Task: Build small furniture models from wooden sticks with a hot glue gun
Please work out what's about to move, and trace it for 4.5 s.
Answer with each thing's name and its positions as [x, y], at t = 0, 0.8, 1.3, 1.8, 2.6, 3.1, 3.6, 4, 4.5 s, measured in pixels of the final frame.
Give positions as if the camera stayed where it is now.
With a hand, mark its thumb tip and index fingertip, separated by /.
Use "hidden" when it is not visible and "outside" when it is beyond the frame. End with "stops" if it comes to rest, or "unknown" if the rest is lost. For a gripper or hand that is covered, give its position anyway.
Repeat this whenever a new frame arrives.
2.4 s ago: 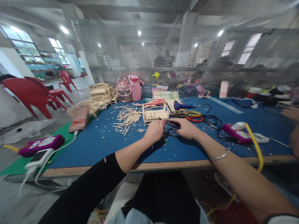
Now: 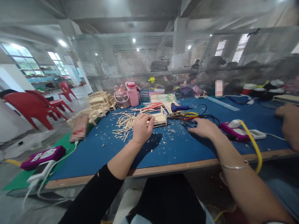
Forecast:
wooden stick frame model: [155, 118] [155, 118] [154, 117] [155, 109] [159, 113] stops
short wooden stick piece: hidden [155, 121] [159, 124] [162, 110] [158, 115] stops
left hand: [154, 118]/[155, 120] [151, 118]/[151, 120] [152, 116]/[154, 113] [148, 106]/[150, 110] [152, 110]/[153, 112] [156, 113]/[153, 107] [158, 114]/[154, 107] [157, 113]/[154, 106] [154, 112]/[153, 107]
right hand: [188, 128]/[190, 121] [158, 123]/[157, 125] [159, 126]/[159, 128] [163, 112]/[161, 111] [158, 116]/[158, 116] stops

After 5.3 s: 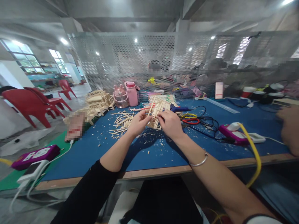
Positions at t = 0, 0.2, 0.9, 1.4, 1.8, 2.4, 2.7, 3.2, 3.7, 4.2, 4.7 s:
wooden stick frame model: [156, 113] [156, 115] [154, 122] [154, 123] [154, 120] [154, 119] [154, 120] [156, 119] [153, 118] stops
short wooden stick piece: [158, 112] [159, 111] [159, 115] [158, 119] [161, 116] [165, 113] [167, 111] [170, 109] hidden hidden hidden
left hand: [154, 117]/[155, 110] [153, 117]/[155, 111] [150, 119]/[156, 114] [151, 120]/[151, 122] [150, 118]/[150, 119] [150, 118]/[152, 110] [148, 116]/[149, 110] [151, 124]/[150, 116] [143, 113]/[143, 114] [145, 112]/[145, 112] [151, 117]/[144, 104]
right hand: [158, 117]/[157, 118] [161, 113]/[160, 114] [159, 117]/[159, 119] [158, 120]/[158, 121] [161, 117]/[160, 118] [159, 119]/[159, 121] [159, 120]/[160, 122] [170, 111]/[169, 112] [172, 126]/[172, 128] [164, 114]/[164, 110] [162, 114]/[162, 110]

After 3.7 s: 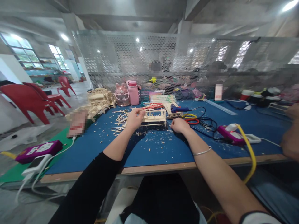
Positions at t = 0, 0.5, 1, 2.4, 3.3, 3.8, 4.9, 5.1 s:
wooden stick frame model: [154, 117] [154, 117] [155, 117] [147, 108] [149, 112] [152, 115] stops
short wooden stick piece: hidden hidden hidden hidden [166, 113] [158, 115] [157, 115] hidden
left hand: [145, 112]/[145, 113] [146, 111]/[147, 111] [152, 116]/[146, 102] [149, 112]/[146, 110] [150, 116]/[147, 115] [151, 118]/[150, 116] [151, 116]/[147, 106] [152, 117]/[148, 105]
right hand: [172, 126]/[172, 127] [165, 114]/[165, 109] [163, 113]/[163, 110] [173, 109]/[171, 113] [167, 114]/[165, 115] [160, 116]/[157, 116] stops

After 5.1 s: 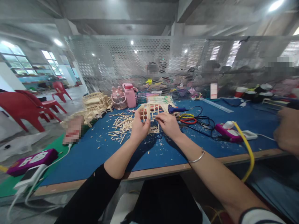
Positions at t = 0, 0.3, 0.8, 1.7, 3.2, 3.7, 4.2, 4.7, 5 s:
left hand: [149, 120]/[145, 107] [147, 121]/[149, 115] [151, 122]/[151, 111] [150, 123]/[150, 109] [152, 123]/[146, 104] [152, 123]/[146, 104] [150, 122]/[144, 104] [150, 122]/[143, 103] [152, 122]/[146, 103]
right hand: [157, 119]/[153, 119] [156, 119]/[154, 120] [156, 119]/[155, 120] [155, 118]/[162, 115] [157, 118]/[160, 113] [158, 120]/[159, 114] [153, 120]/[157, 115] [151, 125]/[154, 118] [153, 125]/[156, 120]

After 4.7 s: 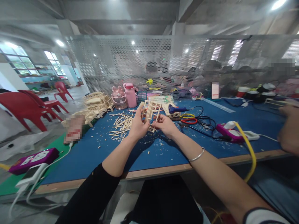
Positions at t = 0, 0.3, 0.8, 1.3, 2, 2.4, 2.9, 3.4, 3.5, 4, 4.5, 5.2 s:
wooden stick frame model: [153, 116] [154, 116] [150, 114] [157, 111] [153, 112] [153, 116] [152, 116] [151, 118] [152, 117] [151, 114] [148, 115] [149, 113]
short wooden stick piece: hidden hidden hidden [172, 108] hidden hidden hidden hidden hidden [170, 109] [152, 113] [168, 106]
left hand: [150, 122]/[143, 102] [152, 122]/[146, 103] [149, 119]/[140, 104] [150, 115]/[151, 102] [147, 115]/[141, 107] [141, 113]/[138, 107] [138, 114]/[141, 114] [140, 118]/[141, 124] [140, 118]/[144, 122] [146, 115]/[147, 116] [151, 120]/[150, 119] [144, 108]/[146, 111]
right hand: [152, 124]/[154, 118] [154, 125]/[156, 120] [161, 113]/[163, 114] [175, 107]/[178, 106] [168, 112]/[169, 110] [166, 119]/[165, 116] [165, 119]/[165, 116] [165, 121]/[165, 118] [165, 120]/[165, 118] [170, 110]/[172, 108] [154, 113]/[154, 112] [168, 107]/[170, 105]

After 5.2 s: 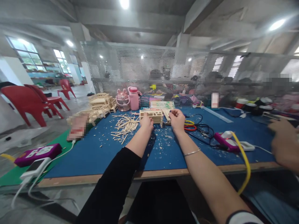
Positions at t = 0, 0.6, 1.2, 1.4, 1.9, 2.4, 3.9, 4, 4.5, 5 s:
short wooden stick piece: [170, 112] [154, 122] [150, 125] [150, 125] [149, 126] hidden [151, 124] stops
thin wooden stick: hidden [150, 129] [145, 130] [144, 131] [144, 130] [143, 131] [145, 129] stops
left hand: [147, 112]/[148, 115] [148, 126]/[150, 125] [152, 129]/[149, 127] [153, 130]/[149, 127] [151, 131]/[148, 126] [152, 128]/[147, 126] [151, 127]/[149, 128] stops
right hand: [170, 113]/[171, 111] [155, 122]/[153, 119] [152, 125]/[149, 123] [152, 125]/[149, 124] [151, 125]/[147, 123] [150, 127]/[146, 125] [155, 124]/[153, 123] [153, 126]/[152, 126] [153, 125]/[153, 125] [156, 124]/[153, 124]

